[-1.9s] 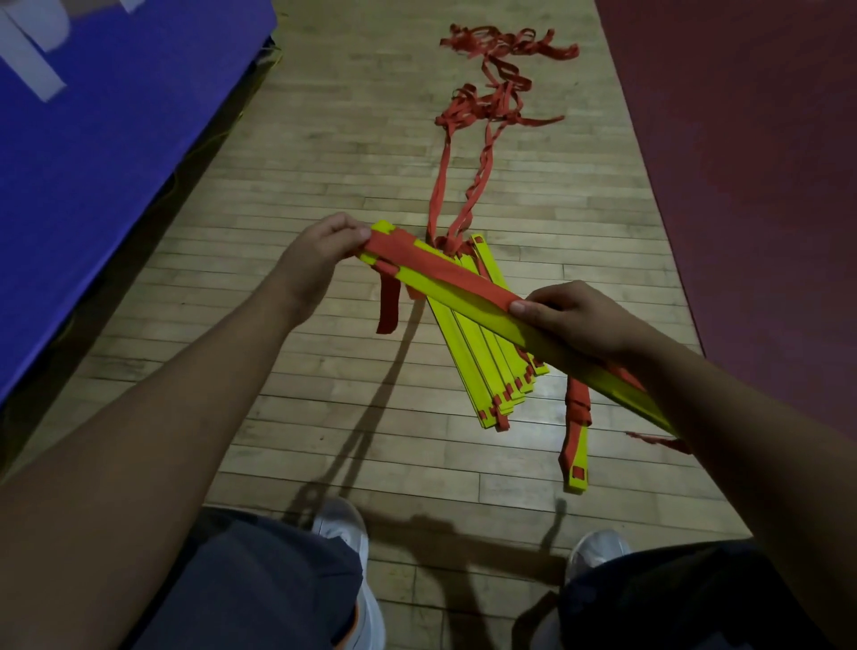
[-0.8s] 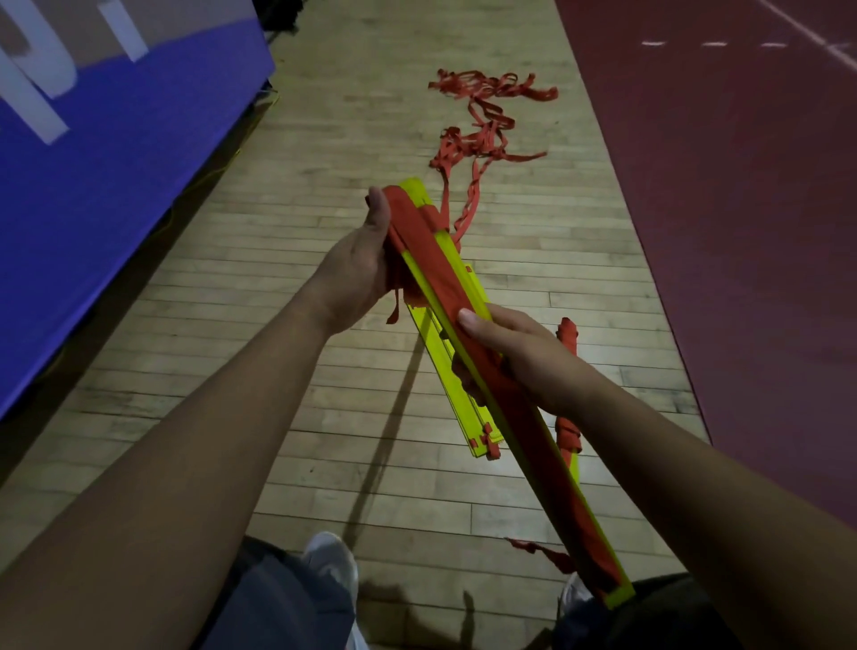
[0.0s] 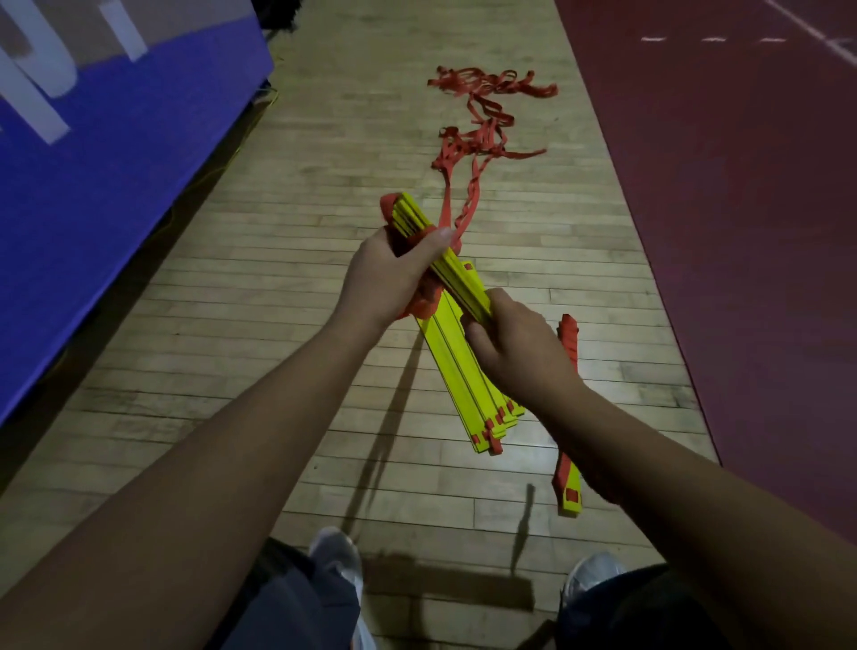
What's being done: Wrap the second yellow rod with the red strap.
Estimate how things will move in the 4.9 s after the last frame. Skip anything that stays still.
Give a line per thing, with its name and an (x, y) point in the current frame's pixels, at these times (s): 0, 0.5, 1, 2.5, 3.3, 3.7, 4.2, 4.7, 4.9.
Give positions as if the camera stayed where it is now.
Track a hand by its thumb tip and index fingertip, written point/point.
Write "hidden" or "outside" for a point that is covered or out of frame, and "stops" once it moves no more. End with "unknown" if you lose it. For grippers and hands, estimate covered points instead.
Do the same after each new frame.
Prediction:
bundle of yellow rods: (469, 295) (509, 330) (518, 361) (503, 315) (487, 319) (496, 301) (472, 271) (473, 282) (476, 265)
red strap: (423, 298) (453, 238) (454, 223) (445, 176) (422, 182) (433, 177) (410, 178) (405, 153) (414, 149)
left hand: (454, 232)/(445, 255) (449, 244)/(457, 240) (438, 226)/(449, 235) (439, 204)/(440, 240) (437, 202)/(440, 231) (428, 202)/(423, 260) (452, 212)/(448, 236) (428, 201)/(443, 219) (437, 199)/(442, 234)
right hand: (465, 320)/(480, 318) (476, 343)/(492, 330) (476, 315)/(470, 309) (483, 301)/(473, 294) (467, 301)/(459, 308) (482, 288)/(474, 283) (472, 296)/(483, 279) (470, 304)/(465, 302) (471, 293)/(472, 282)

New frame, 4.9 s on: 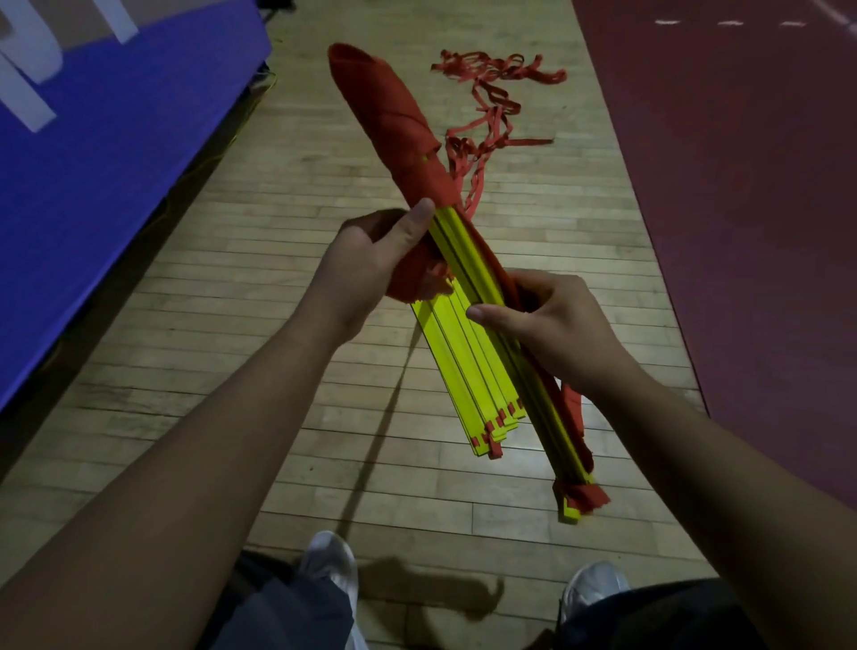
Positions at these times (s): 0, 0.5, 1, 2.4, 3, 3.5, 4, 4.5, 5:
bundle of yellow rods: (475, 279) (471, 303) (481, 275) (465, 281) (478, 305) (470, 285) (473, 300) (469, 281) (451, 290)
red strap: (408, 150) (403, 170) (420, 155) (391, 170) (420, 163) (391, 176) (393, 165) (398, 162) (379, 159)
left hand: (433, 207)/(439, 242) (422, 209)/(426, 245) (430, 206)/(433, 257) (443, 233)/(442, 256) (424, 218)/(430, 261) (451, 235)/(444, 255) (409, 226)/(432, 230) (464, 247)/(450, 268) (414, 227)/(429, 237)
right hand: (469, 309)/(471, 295) (474, 298)/(469, 309) (501, 284)/(473, 298) (464, 318)/(494, 304) (475, 322)/(474, 312) (469, 322)/(498, 307) (482, 316)/(466, 310) (469, 314)/(489, 304) (472, 302)/(460, 314)

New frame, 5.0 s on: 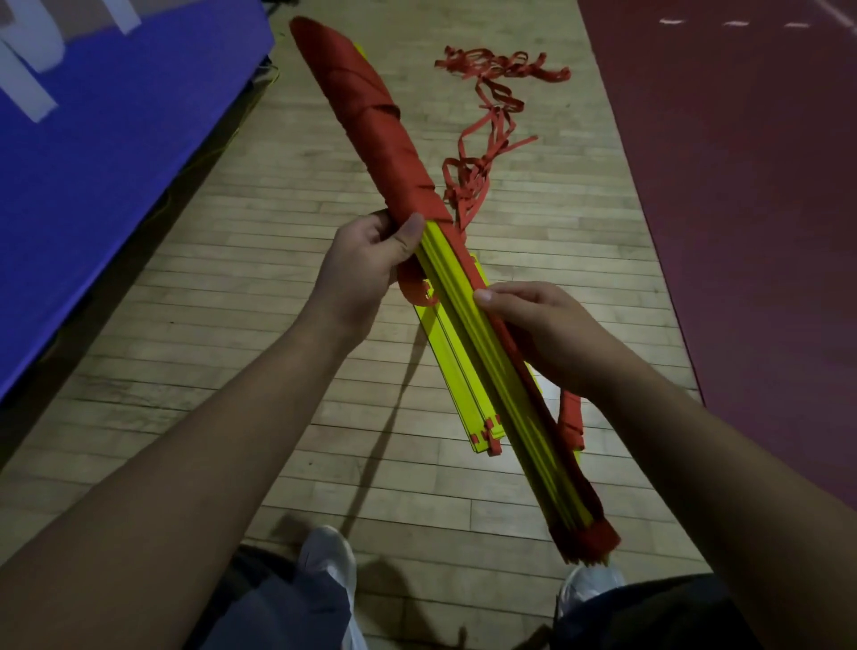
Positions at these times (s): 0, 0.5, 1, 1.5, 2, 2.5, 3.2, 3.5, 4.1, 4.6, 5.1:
bundle of yellow rods: (455, 284) (480, 264) (465, 278) (462, 269) (484, 263) (466, 290) (490, 257) (478, 267) (474, 270) (484, 265) (470, 291)
red strap: (386, 150) (433, 138) (395, 163) (427, 141) (422, 155) (412, 163) (455, 129) (402, 149) (425, 135) (422, 145) (396, 169)
left hand: (420, 219)/(434, 230) (438, 246)/(441, 262) (444, 227)/(435, 249) (422, 224)/(439, 228) (474, 260)/(458, 272) (434, 247)/(444, 252) (441, 244)/(453, 254) (460, 239)/(450, 264) (428, 235)/(449, 232) (486, 264)/(469, 275) (436, 254)/(447, 259)
right hand: (476, 297)/(463, 308) (494, 284)/(508, 282) (458, 313)/(490, 302) (471, 305)/(475, 311) (483, 296)/(510, 298) (472, 291)/(489, 288) (494, 295)/(520, 300) (475, 314)/(505, 306) (492, 299)/(495, 308) (480, 304)/(515, 303) (463, 310)/(488, 275)

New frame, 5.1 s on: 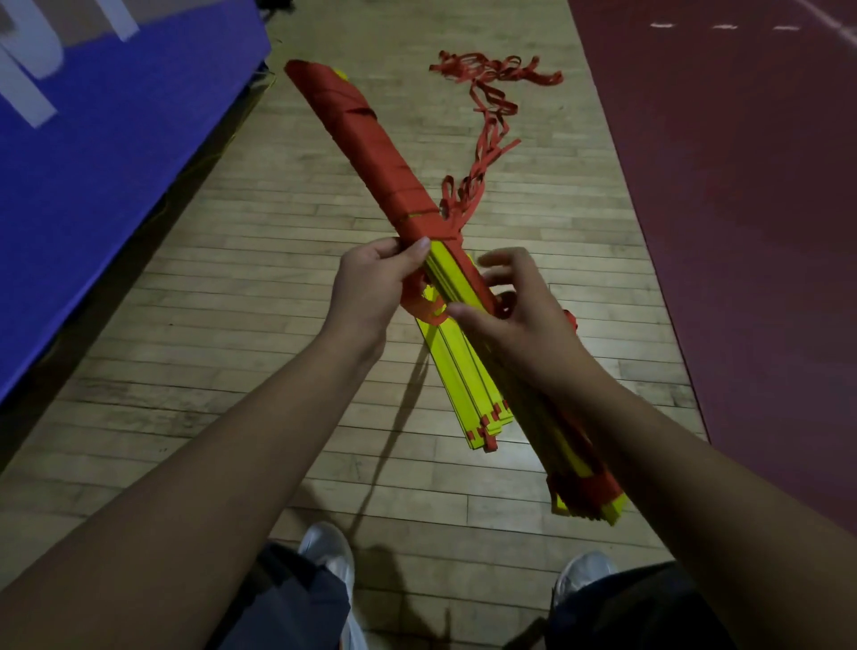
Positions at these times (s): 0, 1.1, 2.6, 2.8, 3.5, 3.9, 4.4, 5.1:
bundle of yellow rods: (458, 284) (460, 249) (467, 238) (449, 244) (459, 259) (473, 247) (455, 258) (525, 305)
red strap: (386, 168) (411, 138) (421, 144) (387, 151) (419, 148) (435, 139) (427, 154) (548, 202)
left hand: (425, 248)/(436, 253) (463, 248)/(451, 240) (475, 250)/(462, 253) (465, 248)/(450, 259) (432, 229)/(444, 233) (435, 236)/(441, 246) (452, 244)/(450, 241) (493, 325)/(492, 326)
right hand: (451, 302)/(475, 268) (456, 291)/(467, 274) (472, 289)/(488, 259) (456, 307)/(484, 267) (490, 261)/(447, 285) (500, 244)/(485, 310) (453, 275)/(480, 296) (548, 225)/(515, 230)

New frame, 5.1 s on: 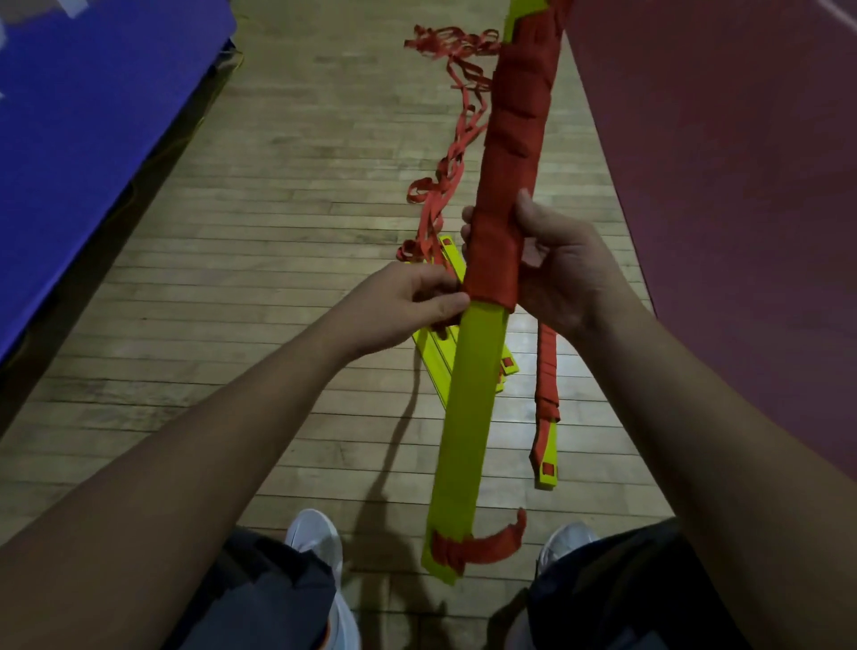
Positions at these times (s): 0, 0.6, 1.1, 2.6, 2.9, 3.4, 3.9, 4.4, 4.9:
bundle of yellow rods: (490, 281) (500, 279) (469, 297) (480, 268) (471, 277) (489, 264) (469, 286) (493, 286) (477, 288)
red strap: (509, 174) (547, 191) (497, 180) (506, 168) (493, 172) (532, 186) (490, 175) (509, 182) (525, 191)
left hand: (459, 303)/(460, 305) (487, 340)/(469, 306) (449, 310)/(462, 301) (481, 322)/(461, 312) (473, 304)/(455, 312) (478, 316)/(457, 308) (457, 289)/(460, 301) (481, 322)/(464, 332) (474, 310)/(451, 323)
right hand: (509, 198)/(476, 205) (490, 225)/(514, 233) (506, 209)/(472, 210) (496, 210)/(478, 224) (479, 217)/(467, 229) (480, 226)/(487, 236) (493, 211)/(462, 213) (498, 208)/(489, 222) (488, 220)/(486, 243)

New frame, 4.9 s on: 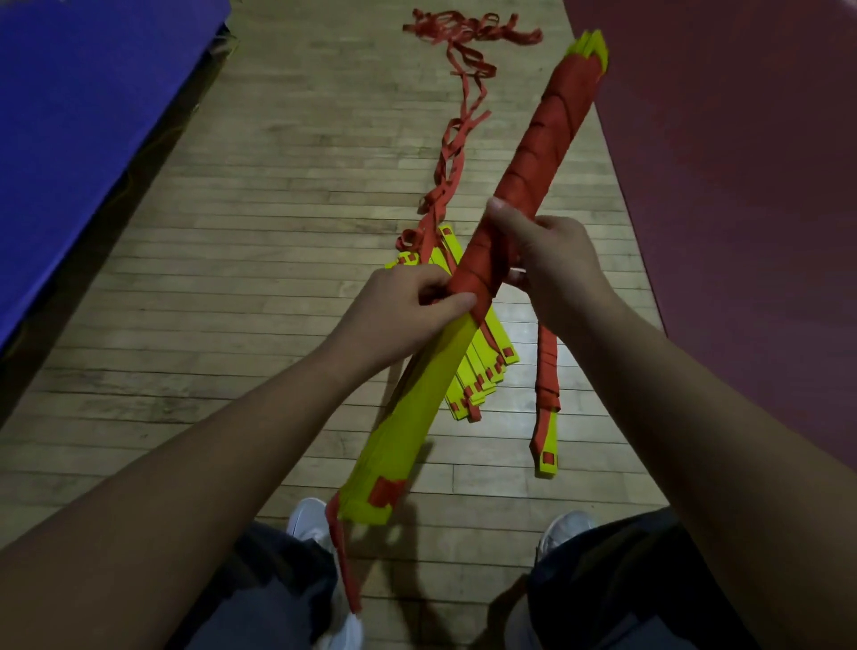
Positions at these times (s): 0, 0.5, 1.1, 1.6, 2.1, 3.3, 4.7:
bundle of yellow rods: (479, 275) (486, 260) (486, 253) (490, 273) (504, 248) (506, 235) (500, 243)
red strap: (529, 174) (496, 159) (526, 168) (513, 164) (537, 162) (531, 153) (525, 167)
left hand: (476, 297)/(452, 310) (465, 290)/(450, 318) (476, 308)/(450, 298) (477, 292)/(480, 302) (489, 336)/(466, 318) (493, 334)/(470, 308) (491, 345)/(471, 313)
right hand: (490, 205)/(489, 229) (505, 188)/(474, 205) (482, 210)/(506, 219) (521, 194)/(476, 199) (508, 196)/(509, 205) (500, 205)/(506, 202) (491, 208)/(529, 198)

